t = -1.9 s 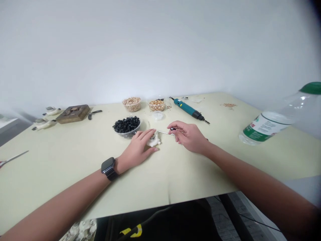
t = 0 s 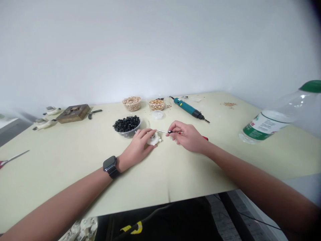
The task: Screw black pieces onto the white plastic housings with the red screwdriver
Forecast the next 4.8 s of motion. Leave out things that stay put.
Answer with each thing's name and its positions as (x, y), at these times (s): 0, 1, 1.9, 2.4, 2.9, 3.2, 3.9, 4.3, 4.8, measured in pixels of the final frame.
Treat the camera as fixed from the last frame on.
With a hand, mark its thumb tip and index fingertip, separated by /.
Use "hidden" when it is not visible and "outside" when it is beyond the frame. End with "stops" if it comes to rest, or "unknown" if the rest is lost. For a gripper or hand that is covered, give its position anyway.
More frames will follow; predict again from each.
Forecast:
white plastic housing: (154, 139) (154, 142) (154, 142) (157, 142) (157, 141) (159, 143) (162, 144) (162, 144) (159, 141)
small black plastic piece: (170, 132) (163, 138) (166, 140) (164, 140) (163, 141) (162, 142) (160, 145) (158, 144) (149, 139)
left hand: (155, 144)/(158, 131) (159, 147)/(158, 131) (163, 151)/(158, 135) (160, 146)/(160, 134) (160, 148)/(166, 142) (159, 149)/(165, 143) (160, 149)/(163, 143) (158, 147)/(161, 143) (153, 141)/(148, 138)
right hand: (170, 134)/(171, 133) (164, 141)/(162, 138) (168, 140)/(162, 140) (168, 140)/(162, 140) (167, 144)/(162, 144) (164, 146)/(161, 146) (159, 148)/(164, 147) (155, 151)/(160, 145) (154, 151)/(150, 132)

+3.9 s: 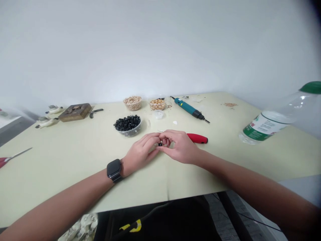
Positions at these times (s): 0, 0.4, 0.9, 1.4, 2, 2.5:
small black plastic piece: (160, 144) (158, 143) (149, 138) (151, 139) stops
left hand: (159, 148)/(163, 142) (158, 146)/(160, 142) (153, 140)/(148, 137) (155, 141)/(151, 138) (152, 139)/(152, 137) (155, 141)/(152, 137)
right hand: (159, 147)/(163, 146) (155, 150)/(160, 144) (154, 150)/(150, 131) (160, 145)/(153, 138) stops

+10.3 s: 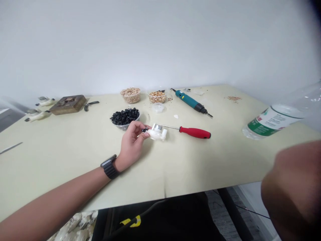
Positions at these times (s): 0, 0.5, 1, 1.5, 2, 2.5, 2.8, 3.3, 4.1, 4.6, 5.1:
red-handled screwdriver: (183, 130) (183, 130) (184, 118) (180, 125) (180, 126) (180, 126) (180, 126) (180, 127) (181, 131) (182, 133) (183, 137)
white plastic housing: (157, 133) (158, 134) (155, 140) (155, 149) (155, 150) (155, 150) (155, 150) (155, 150) (155, 155) (154, 157) (154, 159)
small black plastic piece: (144, 131) (145, 130) (145, 132) (147, 138) (147, 137) (147, 137) (147, 138) (147, 138) (149, 142) stops
left hand: (150, 132)/(144, 130) (151, 133)/(144, 131) (151, 135)/(146, 132) (150, 141)/(148, 136) (151, 142)/(148, 137) (151, 141)/(148, 137) (151, 142)/(148, 137) (151, 143)/(148, 138) (152, 147)/(150, 142) (153, 148)/(150, 144) (154, 150)/(151, 146)

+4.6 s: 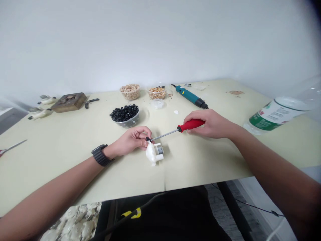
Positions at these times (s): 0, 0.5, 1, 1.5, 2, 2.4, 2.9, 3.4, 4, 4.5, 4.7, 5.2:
red-handled screwdriver: (181, 128) (182, 132) (184, 134) (183, 134) (182, 133) (182, 134) (182, 113) (167, 117) (164, 121) (179, 119) (178, 123) (176, 123)
white plastic housing: (154, 152) (154, 154) (155, 156) (153, 156) (153, 156) (153, 156) (157, 148) (162, 142) (159, 138) (144, 130) stops
small black plastic piece: (148, 139) (149, 140) (150, 142) (148, 141) (148, 141) (148, 140) (149, 135) (152, 131) (155, 128) (142, 118) stops
left hand: (153, 144)/(150, 140) (153, 146)/(150, 142) (154, 148)/(151, 143) (153, 146)/(150, 142) (153, 146)/(150, 142) (152, 145)/(149, 141) (153, 140)/(149, 135) (158, 135)/(152, 132) (161, 136)/(166, 134) (149, 128)/(148, 126) stops
right hand: (187, 132)/(185, 128) (193, 137)/(191, 129) (196, 137)/(191, 133) (192, 134)/(193, 136) (193, 136)/(193, 131) (190, 131)/(190, 136) (186, 128)/(187, 127) (170, 146)/(165, 130) (163, 143)/(167, 134) (182, 126)/(182, 122) (180, 127)/(179, 126) (178, 128)/(179, 126)

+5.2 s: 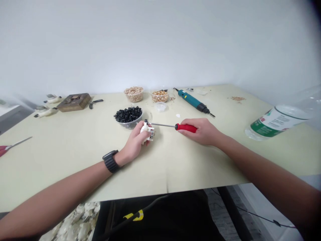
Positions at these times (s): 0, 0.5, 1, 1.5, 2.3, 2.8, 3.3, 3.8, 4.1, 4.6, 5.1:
red-handled screwdriver: (178, 127) (176, 126) (175, 128) (175, 126) (176, 129) (176, 127) (177, 130) (184, 128) stops
white plastic housing: (147, 133) (145, 132) (144, 133) (143, 130) (144, 131) (143, 131) (146, 127) (155, 129) (154, 126) (155, 128) (156, 132)
small black plastic piece: (146, 121) (144, 121) (143, 122) (142, 120) (143, 121) (142, 121) (145, 118) (154, 121) (154, 118) (155, 118) (155, 123)
left hand: (152, 132)/(151, 129) (150, 134)/(147, 128) (148, 135)/(147, 130) (148, 134)/(146, 130) (148, 135)/(147, 132) (147, 135)/(146, 132) (149, 132)/(149, 128) (157, 132)/(157, 129) (158, 130)/(157, 126) (158, 132)/(158, 127) (159, 135)/(159, 131)
right hand: (180, 131)/(180, 130) (180, 131)/(180, 128) (179, 132)/(179, 130) (179, 130)/(179, 128) (178, 132)/(179, 131) (178, 131)/(179, 129) (179, 136)/(182, 133) (186, 131)/(186, 131) (186, 133)/(188, 133) (187, 134)/(190, 137) (188, 133)/(189, 132)

